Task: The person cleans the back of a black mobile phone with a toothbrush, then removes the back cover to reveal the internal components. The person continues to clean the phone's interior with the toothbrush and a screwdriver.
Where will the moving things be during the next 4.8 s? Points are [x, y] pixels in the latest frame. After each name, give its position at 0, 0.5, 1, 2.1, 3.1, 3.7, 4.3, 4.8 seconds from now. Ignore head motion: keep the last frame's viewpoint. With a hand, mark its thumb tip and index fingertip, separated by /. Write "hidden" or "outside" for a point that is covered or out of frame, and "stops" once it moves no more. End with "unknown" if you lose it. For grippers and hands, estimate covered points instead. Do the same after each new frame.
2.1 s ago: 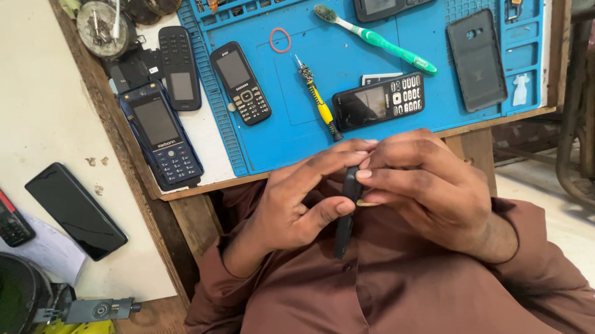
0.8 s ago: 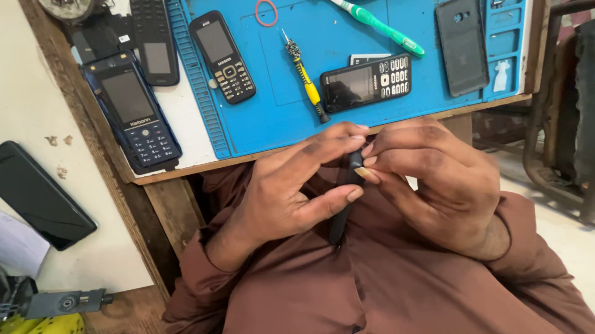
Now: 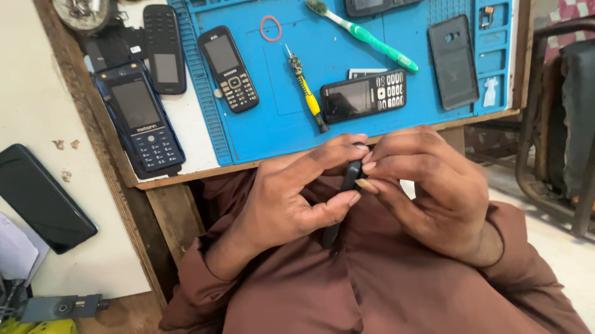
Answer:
black mobile phone without back cover: [343, 199] [338, 199] [340, 196] [336, 193] [346, 195] [349, 187] [351, 173] [362, 175]
left hand: [350, 196]/[355, 152] [351, 200]/[345, 146] [352, 202]/[348, 155] [344, 200]/[340, 163] [355, 218]/[351, 155] [361, 208]/[352, 149] [360, 186]/[347, 143] [358, 180]/[363, 148]
right hand: [361, 180]/[374, 165] [359, 186]/[360, 166] [372, 177]/[368, 174] [368, 176]/[369, 168] [347, 219]/[359, 191] [362, 206]/[371, 159] [366, 198]/[370, 134] [370, 196]/[366, 125]

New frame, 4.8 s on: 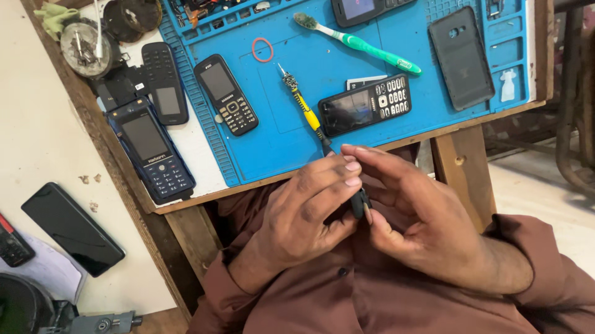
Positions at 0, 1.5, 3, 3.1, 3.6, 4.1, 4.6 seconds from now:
black mobile phone without back cover: [358, 201] [357, 193] [345, 197] [345, 197] [324, 181] [330, 186] [338, 191]
left hand: [357, 204]/[352, 180] [360, 212]/[337, 173] [346, 203]/[340, 158] [346, 203]/[340, 158] [303, 171]/[306, 129] [338, 211]/[306, 154] [346, 203]/[321, 173]
right hand: [369, 220]/[360, 150] [383, 222]/[373, 163] [363, 185]/[347, 183] [364, 184]/[348, 182] [376, 166]/[357, 157] [363, 195]/[359, 159] [353, 210]/[349, 163]

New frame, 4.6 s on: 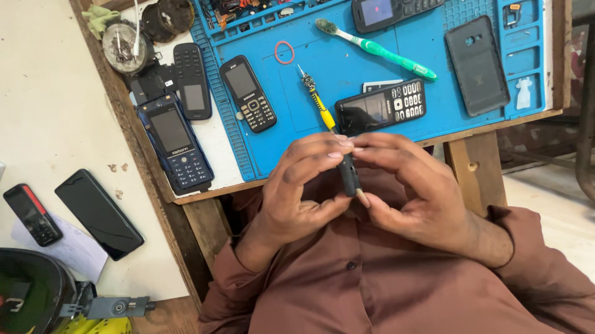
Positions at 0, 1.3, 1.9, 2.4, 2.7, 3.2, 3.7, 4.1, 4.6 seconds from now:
black mobile phone without back cover: [349, 176] [357, 179] [343, 176] [319, 171] [323, 173] [333, 160] [337, 160] [344, 158] [345, 169]
left hand: [356, 188]/[333, 155] [362, 192]/[341, 177] [324, 199]/[295, 137] [286, 164]/[287, 122] [289, 164]/[293, 121] [332, 168]/[305, 121] [344, 169]/[314, 123] [352, 172]/[328, 128] [343, 163]/[338, 128]
right hand: [363, 196]/[360, 150] [365, 196]/[366, 150] [366, 198]/[373, 150] [359, 183]/[348, 160] [362, 180]/[348, 158] [356, 183]/[352, 146] [355, 184]/[354, 137] [362, 188]/[355, 129] [354, 191]/[356, 140]

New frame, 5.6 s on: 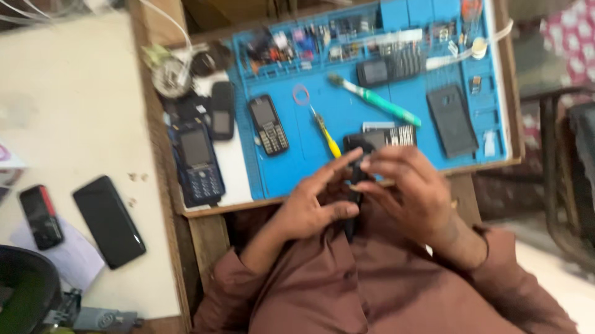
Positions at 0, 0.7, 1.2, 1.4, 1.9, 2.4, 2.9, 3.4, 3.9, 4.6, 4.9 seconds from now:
black mobile phone without back cover: [355, 190] [356, 187] [356, 186] [356, 185] [354, 174] [342, 169] [346, 167] [349, 169] [353, 176] stops
left hand: [357, 211]/[358, 152] [356, 201]/[360, 151] [356, 202]/[362, 149] [359, 203]/[364, 147] [358, 195]/[355, 137] [335, 182]/[334, 129] [347, 193]/[337, 133] [353, 197]/[340, 139] [353, 207]/[347, 145] [353, 209]/[350, 154] [352, 208]/[350, 155]
right hand: [359, 185]/[369, 165] [364, 168]/[375, 158] [366, 166]/[374, 157] [363, 167]/[373, 158] [376, 164]/[384, 135] [353, 194]/[358, 141] [360, 185]/[357, 177] [362, 190]/[360, 186] [365, 192]/[365, 165] [362, 194]/[362, 135] [359, 200]/[353, 141]

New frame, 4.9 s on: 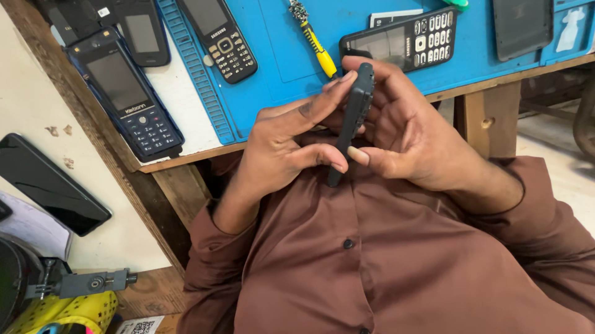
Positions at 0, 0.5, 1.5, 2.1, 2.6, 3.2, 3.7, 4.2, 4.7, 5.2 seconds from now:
black mobile phone without back cover: [351, 125] [351, 122] [337, 142] [339, 144] [337, 139] [333, 137] [331, 142] [329, 145] [323, 145] [323, 148]
left hand: [346, 166]/[342, 87] [344, 159]/[341, 79] [350, 164]/[344, 91] [352, 157]/[347, 91] [344, 148]/[341, 84] [339, 140]/[340, 81] [340, 147]/[338, 85] [339, 151]/[336, 91] [324, 142]/[335, 83] [327, 131]/[339, 83]
right hand: [357, 161]/[347, 61] [357, 163]/[376, 56] [338, 140]/[361, 101] [347, 117]/[369, 99] [344, 105]/[363, 92] [352, 101]/[367, 90] [344, 108]/[362, 99] [339, 119]/[357, 106] [337, 121]/[347, 104] [332, 130]/[343, 111]

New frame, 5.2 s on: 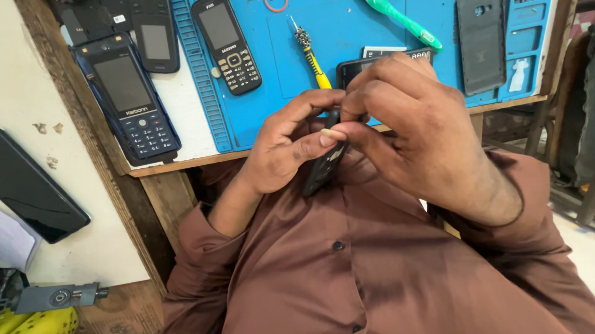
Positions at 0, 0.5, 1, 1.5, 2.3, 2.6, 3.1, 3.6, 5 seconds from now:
black mobile phone without back cover: [328, 151] [321, 140] [315, 118] [325, 103] [342, 111] [339, 107] [333, 109] [319, 112] [302, 108]
left hand: [331, 137]/[342, 98] [320, 124]/[331, 86] [291, 93]/[312, 57] [333, 116]/[309, 57] [350, 141]/[330, 67] [348, 122]/[327, 56] [339, 114]/[323, 62] [302, 104]/[300, 61] [288, 89]/[290, 54]
right hand: [339, 134]/[352, 117] [331, 135]/[343, 106] [364, 88]/[363, 63] [337, 140]/[345, 65] [348, 137]/[356, 72] [348, 128]/[364, 62] [336, 129]/[356, 64] [331, 136]/[358, 61] [317, 155]/[340, 64]

